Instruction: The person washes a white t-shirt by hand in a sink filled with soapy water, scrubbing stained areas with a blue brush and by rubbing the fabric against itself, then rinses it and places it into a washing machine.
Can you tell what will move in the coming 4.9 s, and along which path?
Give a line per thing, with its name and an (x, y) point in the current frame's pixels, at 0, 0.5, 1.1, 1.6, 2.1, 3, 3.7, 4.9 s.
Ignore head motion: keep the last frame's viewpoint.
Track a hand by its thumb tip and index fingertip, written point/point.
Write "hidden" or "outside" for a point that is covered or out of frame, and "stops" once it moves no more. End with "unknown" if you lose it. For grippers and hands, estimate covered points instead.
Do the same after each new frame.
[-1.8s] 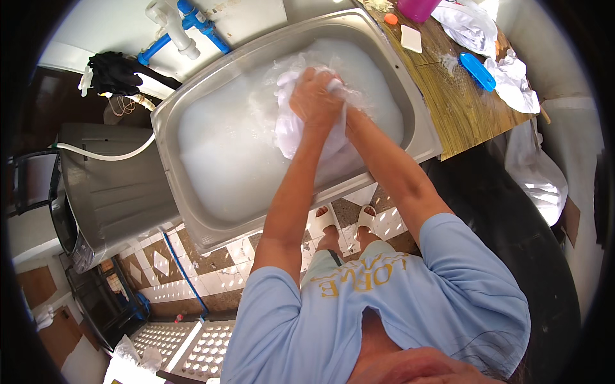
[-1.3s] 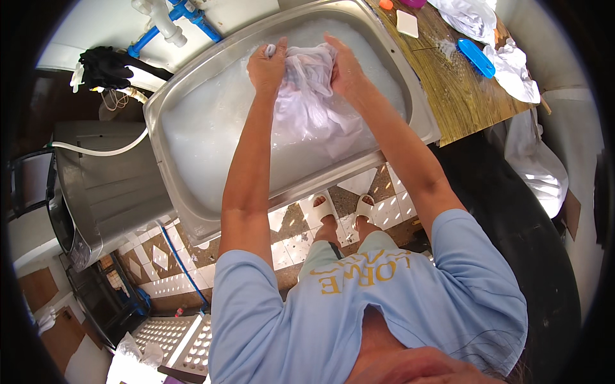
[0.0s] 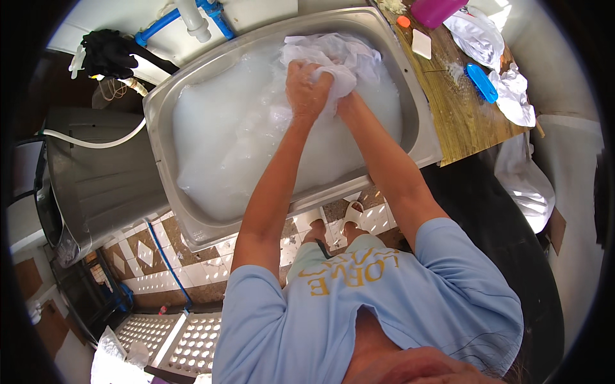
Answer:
wet white t-shirt with logo: (332, 62) (335, 65) (315, 76) (265, 102) (272, 94) (292, 79) (286, 88) (330, 26)
left hand: (327, 72)/(322, 66) (338, 76)/(332, 79) (297, 100)/(300, 90) (338, 99)/(333, 96) (296, 128)/(274, 129) (302, 86)/(264, 66) (293, 94)/(281, 81) (303, 25)/(296, 12)
right hand: (328, 54)/(307, 53) (334, 58)/(320, 56) (349, 86)/(352, 74) (298, 59)/(284, 52) (321, 58)/(317, 52) unknown

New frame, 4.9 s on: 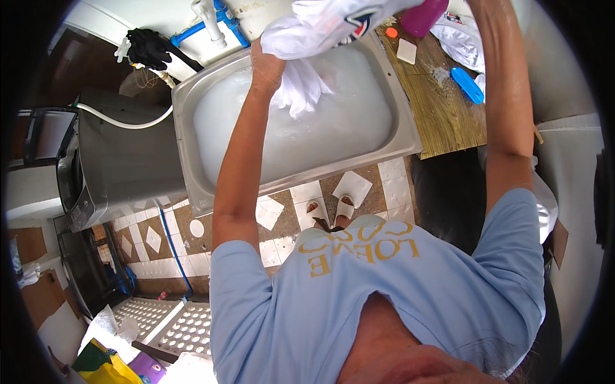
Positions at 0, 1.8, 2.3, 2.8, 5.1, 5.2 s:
wet white t-shirt with logo: (312, 38) (264, 63) (295, 98) (298, 108) (311, 94) (307, 84)
left hand: (291, 39)/(288, 29) (145, 38)/(147, 44) (282, 102)/(277, 89) (285, 92)/(287, 76) (304, 106)/(273, 71) (309, 116)/(274, 76)

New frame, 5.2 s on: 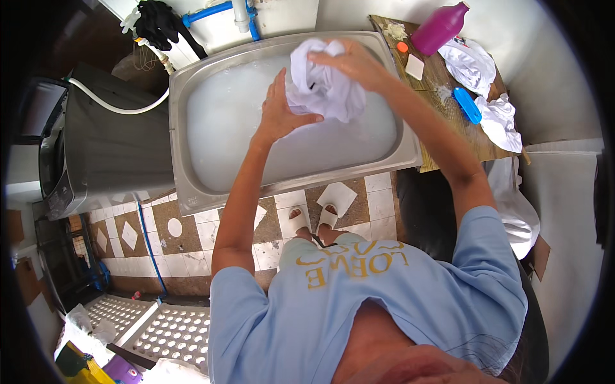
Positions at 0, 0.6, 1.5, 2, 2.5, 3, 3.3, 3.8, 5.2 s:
wet white t-shirt with logo: (325, 84) (366, 74) (320, 68) (351, 77) (321, 106) (326, 100) (297, 104) (297, 119) (90, 284)
left hand: (318, 118)/(287, 72) (329, 70)/(326, 53) (337, 111)/(300, 73) (344, 73)/(341, 54) (285, 96)/(288, 94) (326, 102)/(322, 97) (345, 115)/(345, 113) (341, 130)/(342, 130) (84, 303)/(86, 302)
right hand: (311, 58)/(311, 60) (419, 52)/(415, 46) (322, 45)/(323, 24) (353, 85)/(316, 77) (355, 75)/(330, 68) (314, 74)/(303, 82) (297, 103)/(291, 104) (276, 120)/(290, 118) (83, 250)/(79, 254)

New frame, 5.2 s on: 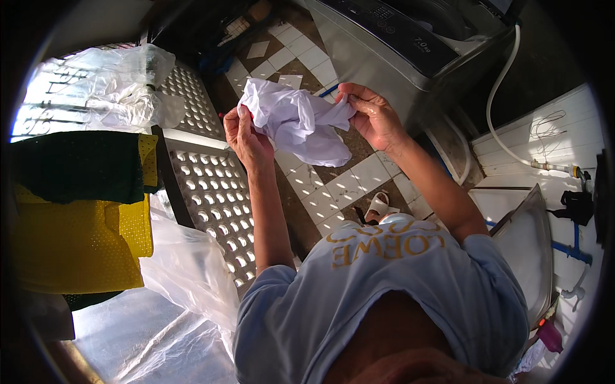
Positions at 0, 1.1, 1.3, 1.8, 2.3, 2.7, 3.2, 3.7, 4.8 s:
wet white t-shirt with logo: (296, 120) (200, 66) (194, 37) (196, 12) (192, 1) outside (199, 22) (198, 23) (194, 29)
left hand: (241, 107)/(244, 109) (173, 66)/(172, 67) (189, 38)/(168, 42) (179, 25)/(170, 25) (160, 7)/(162, 5) outside (165, 15)/(166, 14) (163, 12)/(162, 14) (175, 19)/(181, 12)
right hand: (353, 98)/(340, 88) (171, 25)/(167, 27) (152, 4)/(147, 9) outside outside outside outside outside outside

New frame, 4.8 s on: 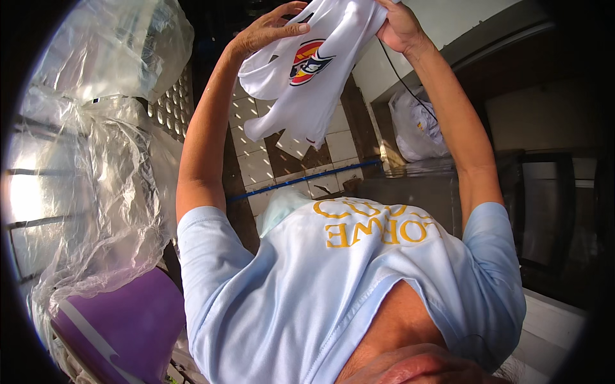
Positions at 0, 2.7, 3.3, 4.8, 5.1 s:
wet white t-shirt with logo: (307, 72) (502, 223) (502, 258) hidden hidden
right hand: outside (500, 306)/(501, 302) (504, 283)/(511, 277) outside outside

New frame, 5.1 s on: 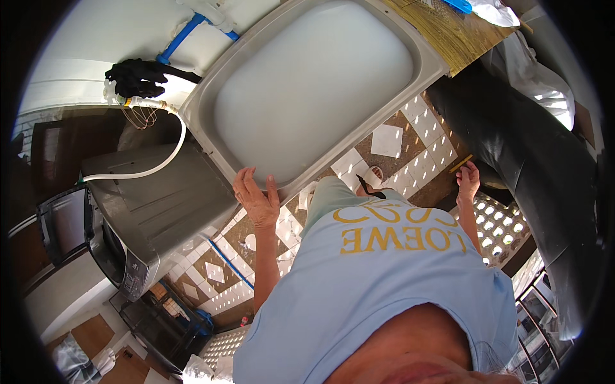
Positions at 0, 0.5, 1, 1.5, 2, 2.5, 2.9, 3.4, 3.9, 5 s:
white t-shirt with Dickies logo: (494, 12) (494, 12) (477, 5) (514, 1) hidden (564, 167) (551, 179) (519, 198) (503, 185) (489, 242)
left hand: (268, 178)/(252, 169) (252, 165)/(238, 164) (308, 91)/(302, 87) (379, 27)/(382, 24) unknown
right hand: (463, 167)/(465, 161) (466, 29)/(465, 22) outside unknown

